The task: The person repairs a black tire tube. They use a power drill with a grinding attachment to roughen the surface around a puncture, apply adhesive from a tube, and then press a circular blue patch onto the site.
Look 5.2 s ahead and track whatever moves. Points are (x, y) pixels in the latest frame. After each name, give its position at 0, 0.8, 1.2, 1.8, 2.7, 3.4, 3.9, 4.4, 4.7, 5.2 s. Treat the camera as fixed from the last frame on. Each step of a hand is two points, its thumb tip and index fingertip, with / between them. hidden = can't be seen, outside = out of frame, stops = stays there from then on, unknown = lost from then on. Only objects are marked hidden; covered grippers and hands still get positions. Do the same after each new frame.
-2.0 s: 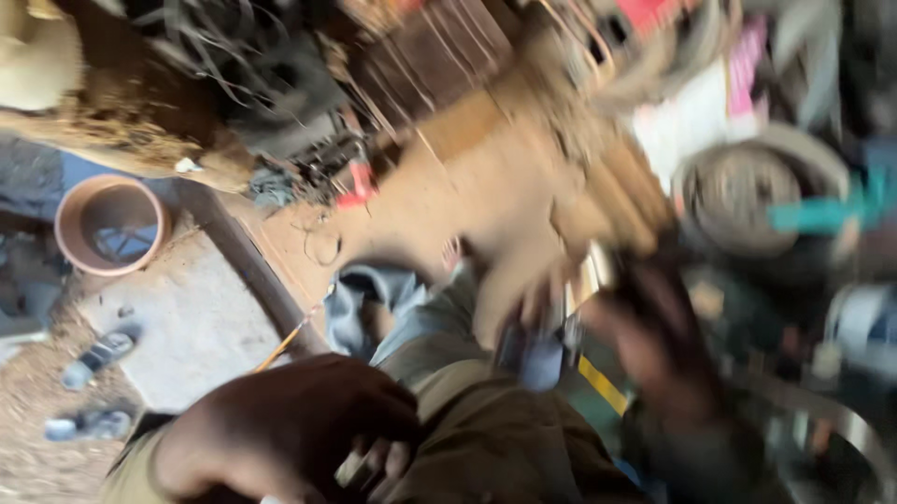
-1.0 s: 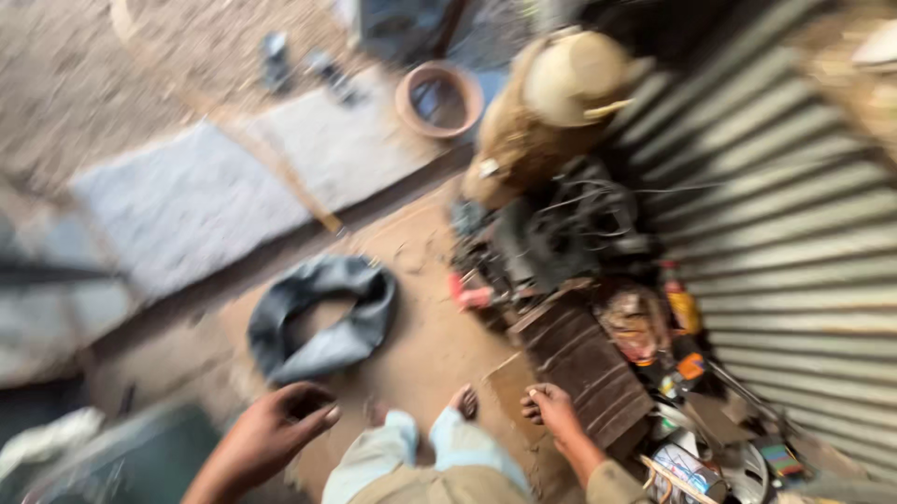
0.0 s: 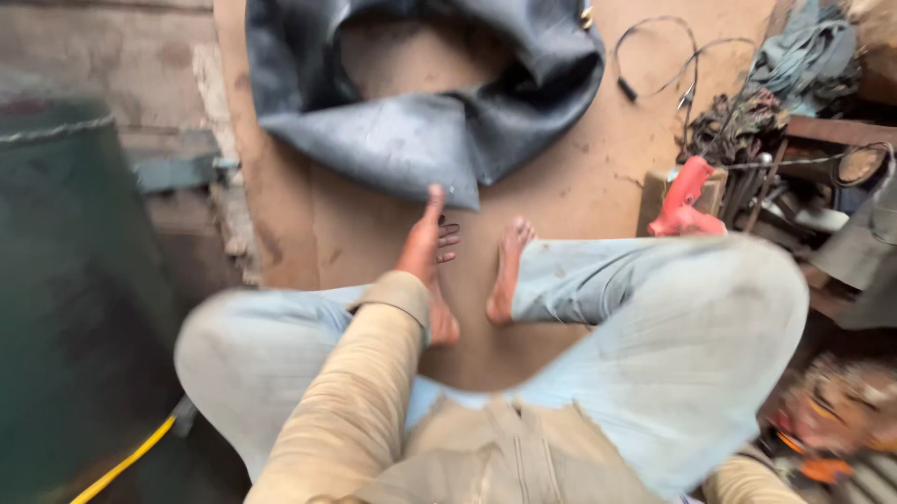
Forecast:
black rubber tire tube: (421, 119) (455, 117) (450, 102) (454, 72) (447, 66) (466, 106) (439, 102) (413, 89) (400, 73) (385, 70)
red power drill with grinding attachment: (687, 213) (687, 213) (687, 213) (687, 213) (687, 213) (720, 256) (753, 252) (608, 215) (509, 197) (492, 186)
left hand: (433, 196)/(448, 220) (396, 91)/(418, 110) (399, 60)/(408, 100) (345, 56)/(375, 59) (371, 110)/(393, 102) (385, 128)/(403, 124) (365, 123)/(385, 111) (360, 116)/(384, 108) (357, 111)/(385, 108) (356, 109)/(381, 111)
right hand: (620, 328)/(629, 329) (615, 401)/(625, 408) (629, 389)/(640, 394) (625, 386)/(648, 411) (682, 225)/(664, 215) (735, 225)/(710, 191) (715, 250)/(713, 233) (632, 264)/(580, 240) (545, 228)/(502, 244) (526, 209)/(492, 233)

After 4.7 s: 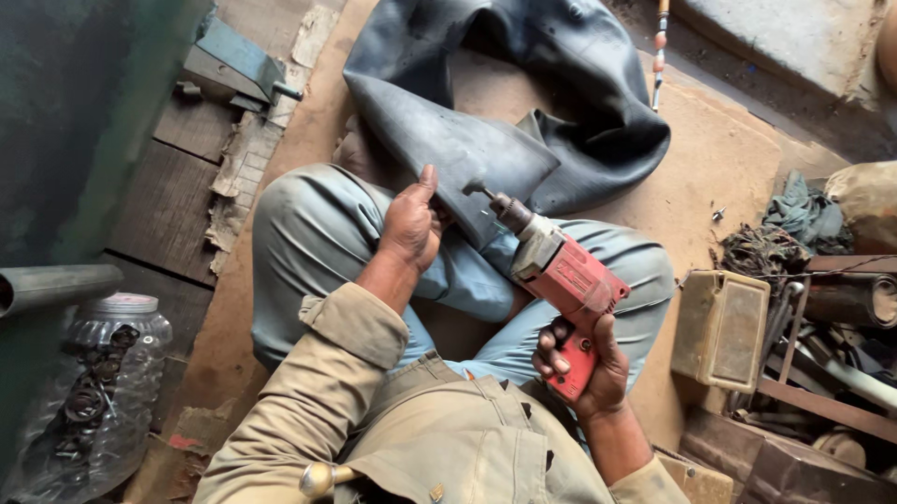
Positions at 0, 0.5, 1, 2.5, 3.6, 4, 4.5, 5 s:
red power drill with grinding attachment: (572, 280) (510, 211) (504, 215) (522, 213) (529, 213) (531, 204) (524, 201) (519, 210)
right hand: (615, 318)/(562, 330) (586, 296)/(546, 316) (581, 299)/(545, 321) (587, 300)/(552, 322) (594, 300)/(559, 321) (592, 296)/(558, 315) (587, 292)/(552, 316) (589, 298)/(554, 322)

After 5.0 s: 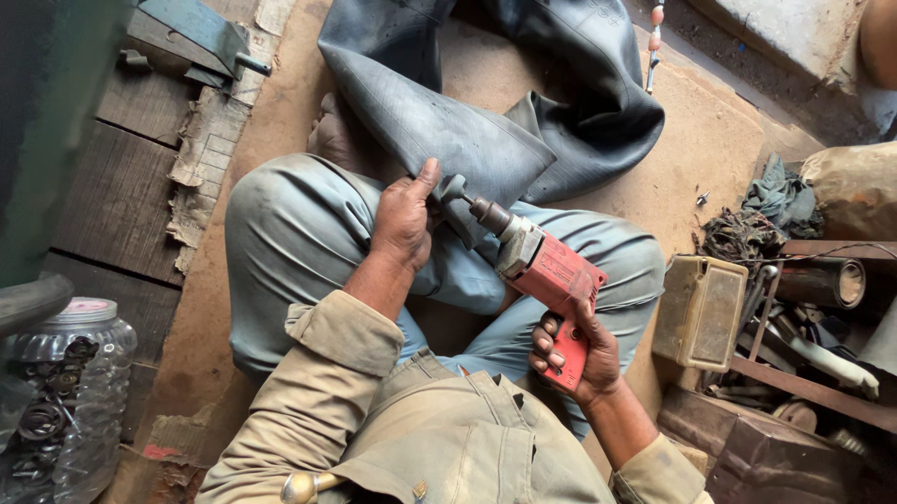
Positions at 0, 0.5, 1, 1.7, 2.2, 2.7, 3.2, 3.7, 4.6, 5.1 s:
black rubber tire tube: (476, 127) (476, 129) (478, 128) (477, 125) (495, 146) (492, 126) (491, 128) stops
red power drill with grinding attachment: (554, 273) (556, 275) (551, 268) (554, 273) (562, 299) (571, 275) (566, 277) (566, 276) (558, 262) (557, 264)
left hand: (430, 160)/(444, 174) (433, 162)/(446, 174) (436, 161)/(447, 176) (432, 161)/(443, 174) (447, 181)/(456, 189) (437, 166)/(451, 174) (436, 161)/(448, 176) (436, 161)/(445, 176) (434, 164)/(453, 172) (434, 162)/(452, 172)
right hand: (589, 301)/(553, 325) (591, 303)/(556, 328) (588, 300)/(553, 326) (590, 306)/(556, 328) (594, 328)/(556, 347) (602, 309)/(565, 329) (600, 309)/(562, 327) (598, 306)/(562, 330) (592, 292)/(556, 313) (591, 294)/(553, 312)

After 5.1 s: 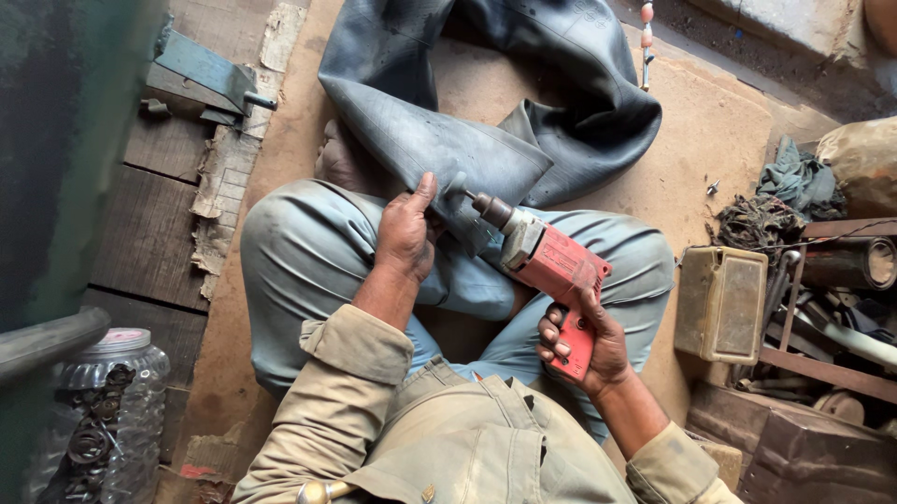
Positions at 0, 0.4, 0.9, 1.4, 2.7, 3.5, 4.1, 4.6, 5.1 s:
right hand: (594, 291)/(558, 311) (587, 289)/(550, 313) (588, 290)/(553, 315) (598, 301)/(564, 329) (595, 302)/(562, 328) (594, 291)/(558, 314) (605, 304)/(570, 326) (605, 301)/(568, 324) (594, 296)/(552, 319)

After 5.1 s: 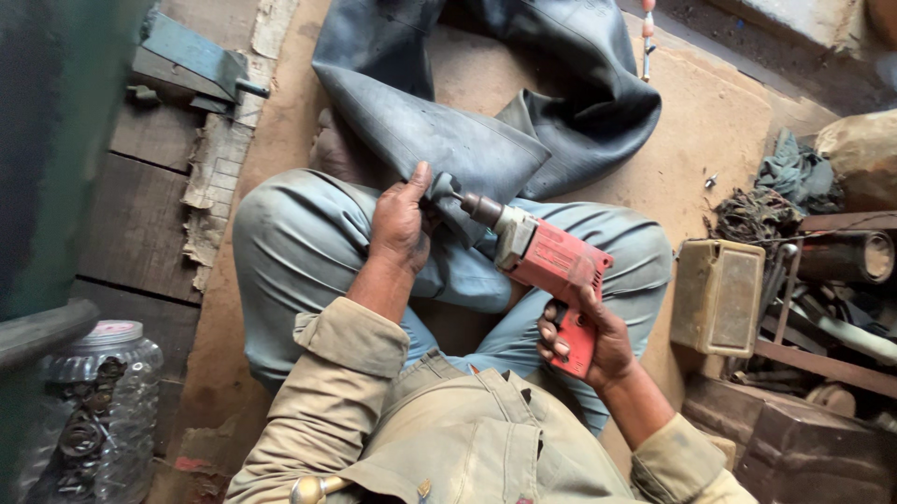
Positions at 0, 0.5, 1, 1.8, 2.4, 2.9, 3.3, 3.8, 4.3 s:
black rubber tire tube: (471, 130) (471, 131) (471, 130) (472, 132) (476, 125) (480, 126) (467, 130) (467, 100) (467, 100)
red power drill with grinding attachment: (556, 259) (565, 265) (561, 262) (566, 265) (819, 177) (761, 166) (741, 162) (765, 219) (765, 219)
dark crumpled rag: (754, 216) (754, 216) (754, 216) (754, 216) (754, 216) (774, 221) (787, 224) (800, 227) (755, 259)
left hand: (421, 161)/(437, 177) (420, 163)/(438, 176) (420, 164)/(437, 173) (422, 165)/(441, 169) (429, 162)/(447, 161) (443, 155)/(461, 157) (442, 155)/(456, 150) (396, 144)/(387, 119) (577, 124)/(566, 102)
right hand: (595, 290)/(553, 314) (603, 292)/(564, 316) (597, 287)/(559, 312) (596, 288)/(560, 315) (817, 242)/(775, 237) (775, 185)/(758, 170) (714, 195)/(702, 203) (784, 239)/(798, 234) (800, 235)/(811, 227)

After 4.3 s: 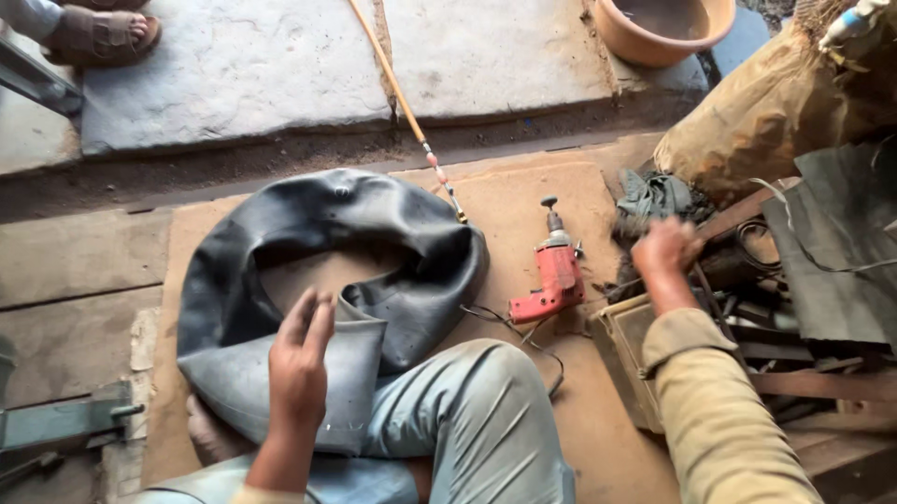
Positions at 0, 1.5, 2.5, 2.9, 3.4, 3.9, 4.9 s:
dark crumpled rag: (634, 273) (369, 231) (630, 357) (599, 443) stops
tan plastic box with hinged lid: (631, 357) (631, 357) (631, 357) (630, 326) (655, 330) stops
red and white adhesive tube: hidden hidden hidden hidden (644, 309) (644, 309) (659, 327)
left hand: (322, 307)/(318, 286) (247, 242)/(309, 204) (169, 334)/(179, 304) (150, 327)/(162, 328) (150, 322)/(162, 317) (150, 330)/(157, 328) (203, 345)/(193, 334)
right hand: (648, 238)/(652, 226) (379, 243)/(371, 214) (635, 360)/(648, 374) (614, 369)/(666, 327) (714, 344)/(713, 337) (651, 349)/(658, 351) (674, 330)/(687, 328)

